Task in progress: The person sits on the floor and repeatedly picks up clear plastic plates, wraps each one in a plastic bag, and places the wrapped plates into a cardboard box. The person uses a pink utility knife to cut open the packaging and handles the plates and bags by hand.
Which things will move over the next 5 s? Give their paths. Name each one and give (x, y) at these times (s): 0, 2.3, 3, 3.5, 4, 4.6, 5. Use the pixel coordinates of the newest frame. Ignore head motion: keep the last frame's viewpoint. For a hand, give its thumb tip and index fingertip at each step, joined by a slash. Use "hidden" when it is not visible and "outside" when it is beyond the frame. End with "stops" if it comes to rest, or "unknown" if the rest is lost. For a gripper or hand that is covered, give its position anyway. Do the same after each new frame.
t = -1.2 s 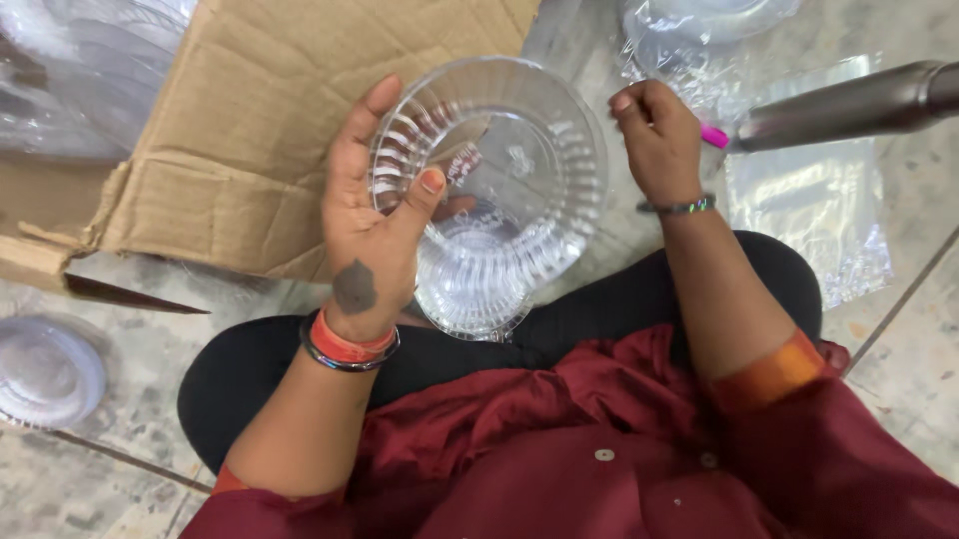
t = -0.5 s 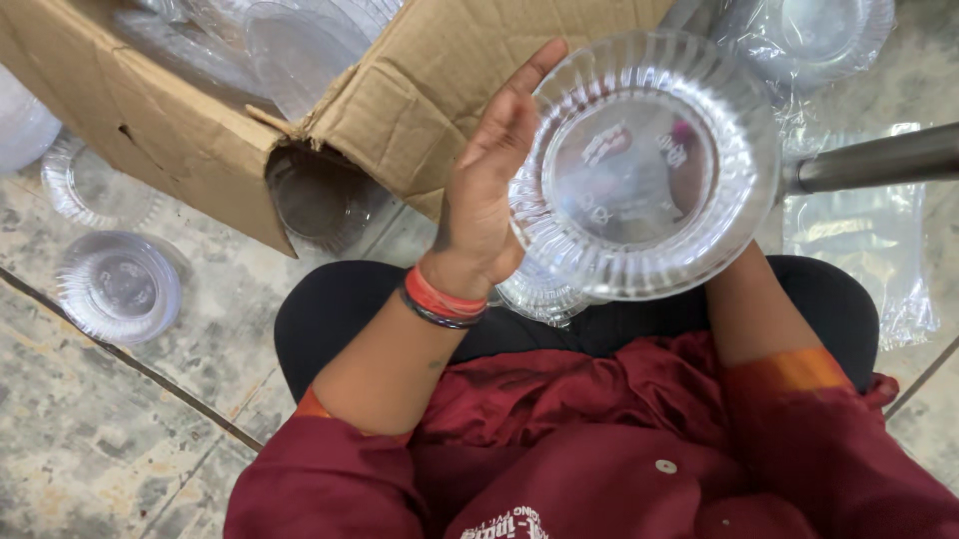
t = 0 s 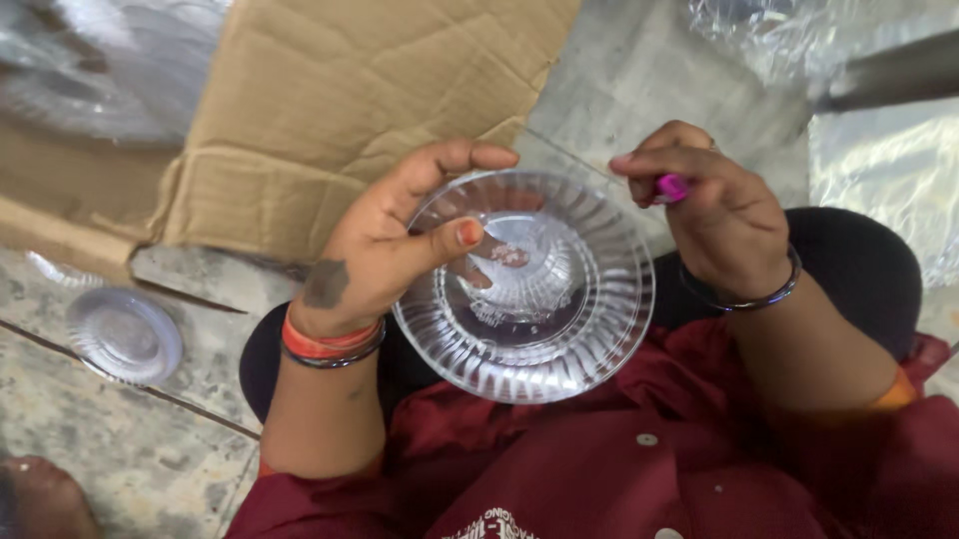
pink utility knife: (670, 189) hidden hidden hidden (607, 200) (670, 100) (702, 114)
small stack of clear plastic plates: (523, 284) hidden hidden (468, 182) (479, 131) (476, 116) (561, 147)

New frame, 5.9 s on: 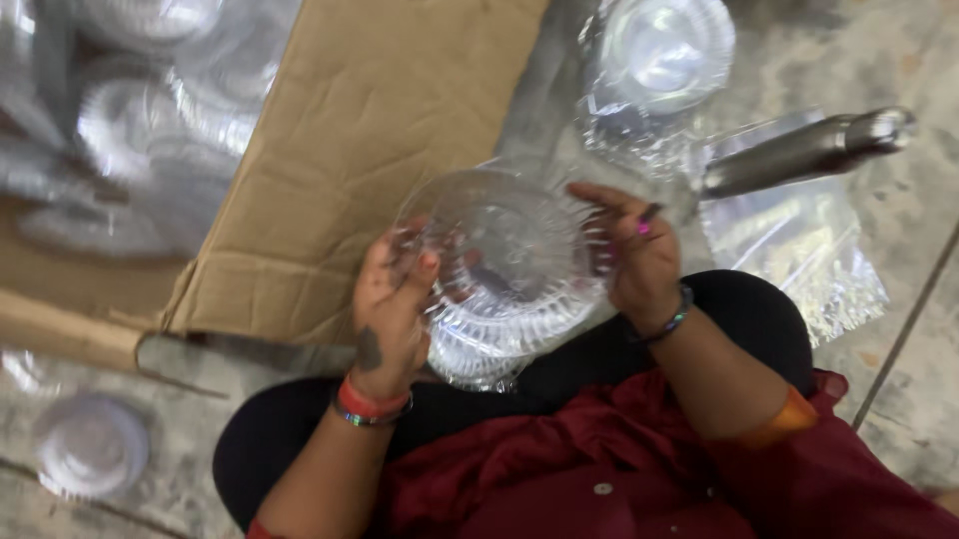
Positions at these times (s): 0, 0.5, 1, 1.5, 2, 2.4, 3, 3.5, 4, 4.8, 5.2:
pink utility knife: (643, 226) (661, 240) (678, 235) (662, 244) (641, 245) (664, 253) (675, 278) (608, 246) (581, 291) (585, 249) (585, 226)
small stack of clear plastic plates: (502, 258) (531, 260) (533, 259) (513, 253) (512, 250) (516, 256) (526, 265) (486, 264) (475, 300) (458, 251) (501, 254)
left hand: (428, 256)/(423, 222) (431, 271)/(436, 243) (438, 276)/(434, 239) (414, 263)/(429, 236) (398, 254)/(430, 230) (375, 257)/(418, 224) (389, 268)/(430, 233) (376, 257)/(401, 233) (381, 254)/(419, 248) (374, 232)/(394, 209) (448, 242)/(431, 200)
right hand: (629, 221)/(579, 191) (668, 218)/(633, 197) (647, 217)/(637, 188) (620, 226)/(635, 197) (631, 246)/(612, 215) (621, 242)/(658, 200) (620, 256)/(671, 218) (613, 320)/(587, 212) (594, 413)/(559, 275) (573, 274)/(558, 249) (551, 238)/(540, 218)

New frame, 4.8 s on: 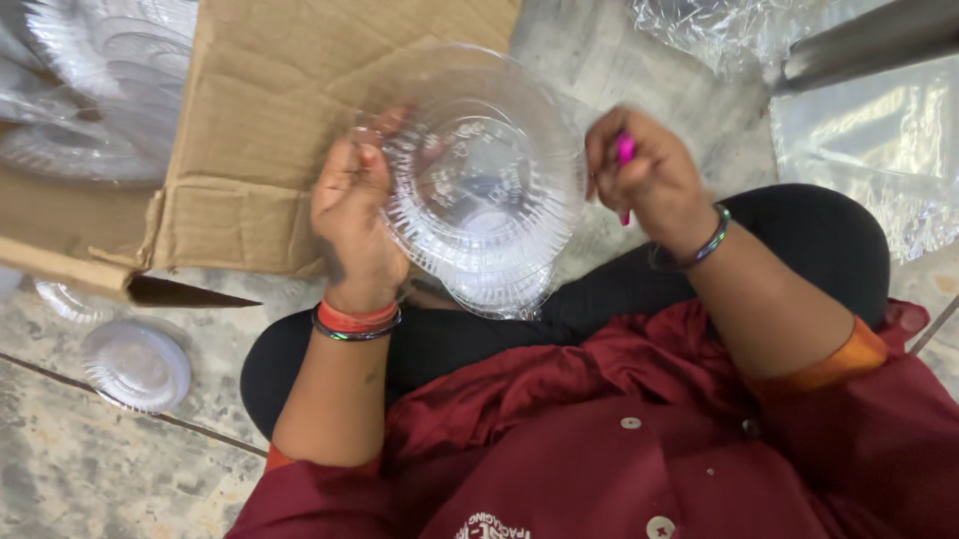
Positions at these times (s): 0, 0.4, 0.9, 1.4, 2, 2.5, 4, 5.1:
pink utility knife: (623, 156) (623, 128) (630, 120) (666, 96) (607, 215) (605, 254) (704, 41) (642, 101)
small stack of clear plastic plates: (472, 162) (524, 162) (544, 160) (571, 165) (630, 193) (682, 184) (618, 116) (639, 120)
clear plastic plate: hidden hidden hidden hidden hidden hidden (519, 255) (502, 237)
left hand: (373, 141)/(396, 112) (461, 152)/(440, 100) (488, 155)/(481, 92) (510, 207)/(499, 105) (584, 304)/(527, 155) (552, 240)/(521, 155) (504, 193)/(507, 184) (496, 195)/(502, 179)
right hand: (607, 187)/(590, 157) (581, 143)/(569, 119) (583, 137)/(581, 94) (629, 88)/(615, 93) (611, 170)/(603, 181) (622, 190)/(593, 182) (666, 42)/(668, 57) (628, 125)/(639, 110)

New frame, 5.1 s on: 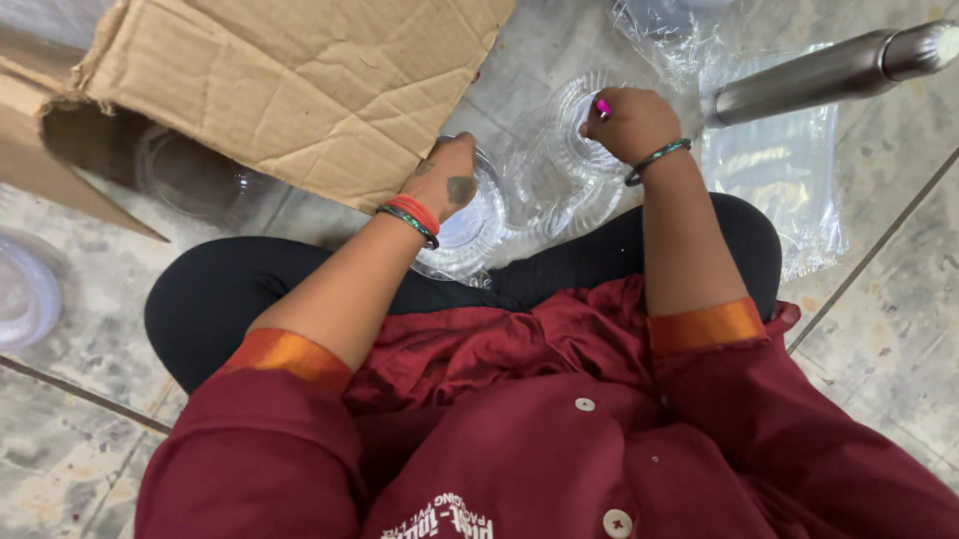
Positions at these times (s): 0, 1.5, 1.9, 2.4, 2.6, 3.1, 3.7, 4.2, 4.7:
pink utility knife: (602, 108) (681, 87) (663, 137) (640, 113) (614, 118) (605, 146) (599, 164) (579, 145) (610, 143)
clear plastic plate: (457, 213) (573, 135) (542, 140) (521, 105) (498, 105) (489, 178) (483, 182) (449, 60) (503, 150)
left hand: (459, 169)/(466, 156) (522, 148)/(490, 69) (465, 104)/(456, 51) (464, 107)/(421, 27) (446, 89)/(409, 2) (454, 138)/(457, 64) (451, 126)/(454, 60) (418, 69)/(361, 1) (449, 110)/(440, 56)
right hand: (588, 127)/(598, 117) (638, 84)/(638, 70) (615, 103)/(618, 64) (716, 73)/(643, 49) (662, 82)/(613, 94) (617, 271)/(590, 158) (592, 284)/(594, 164) (557, 165)/(569, 136) (550, 167)/(550, 97)

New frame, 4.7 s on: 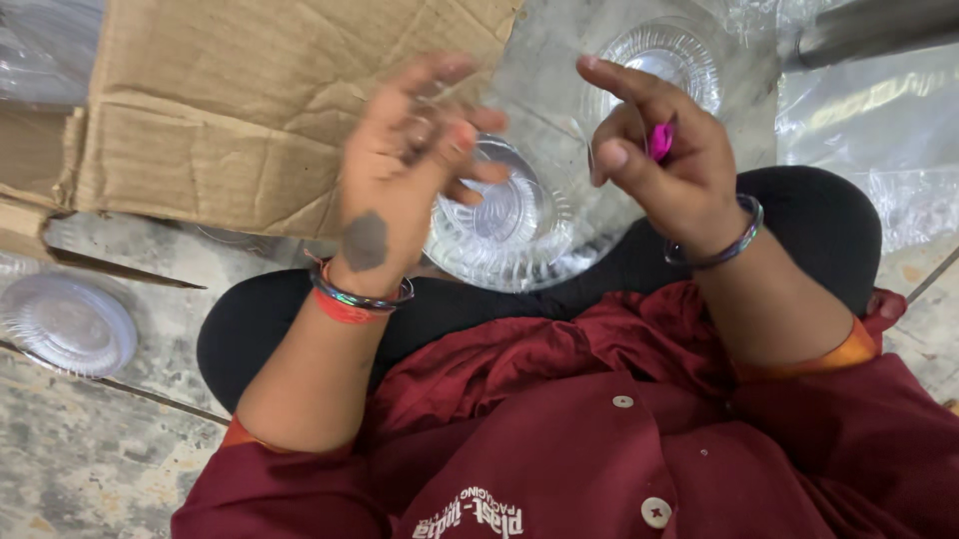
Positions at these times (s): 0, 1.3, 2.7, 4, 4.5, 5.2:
pink utility knife: (659, 142) (614, 179) (603, 150) (546, 139) (538, 137) (544, 298)
clear plastic plate: (532, 165) (491, 203) (480, 139) (464, 98) (447, 113) (483, 97)
left hand: (466, 131)/(450, 62) (447, 147)/(443, 65) (405, 108)/(368, 30) (385, 146)/(312, 99) (385, 152)/(316, 109) (404, 84)/(371, 45)
right hand: (588, 176)/(583, 90) (606, 297)/(610, 178) (573, 222)/(598, 136) (507, 229)/(551, 132) (500, 188)/(542, 128) (548, 338)/(558, 306)

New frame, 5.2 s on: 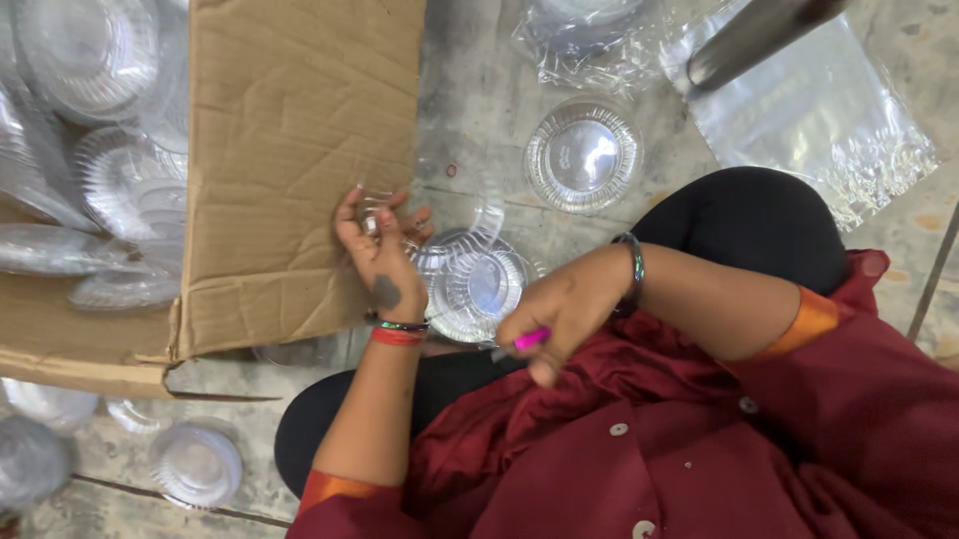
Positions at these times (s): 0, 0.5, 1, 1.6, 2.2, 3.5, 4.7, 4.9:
pink utility knife: (527, 341) (526, 368) (492, 290) (511, 228) (548, 142) (605, 162) (577, 194) (576, 195)
clear plastic plate: (430, 205) (572, 175) (587, 147) stops
clear plastic plate: (479, 287) (479, 287) (479, 287) (489, 263) (491, 211) (480, 211) (441, 267) (444, 272)
left hand: (387, 212)/(360, 193) (492, 171)/(481, 157) (456, 242)/(448, 199) (482, 234)/(473, 211) (439, 199)/(412, 157) (438, 214)/(398, 171) (417, 240)/(409, 196) (416, 241)/(412, 209)
right hand: (536, 375)/(546, 346) (555, 419)/(549, 372) (504, 329)/(515, 302) (513, 262)/(521, 228) (514, 156)/(499, 117) (569, 161)/(561, 98) (623, 301)/(561, 195) (616, 314)/(559, 195)

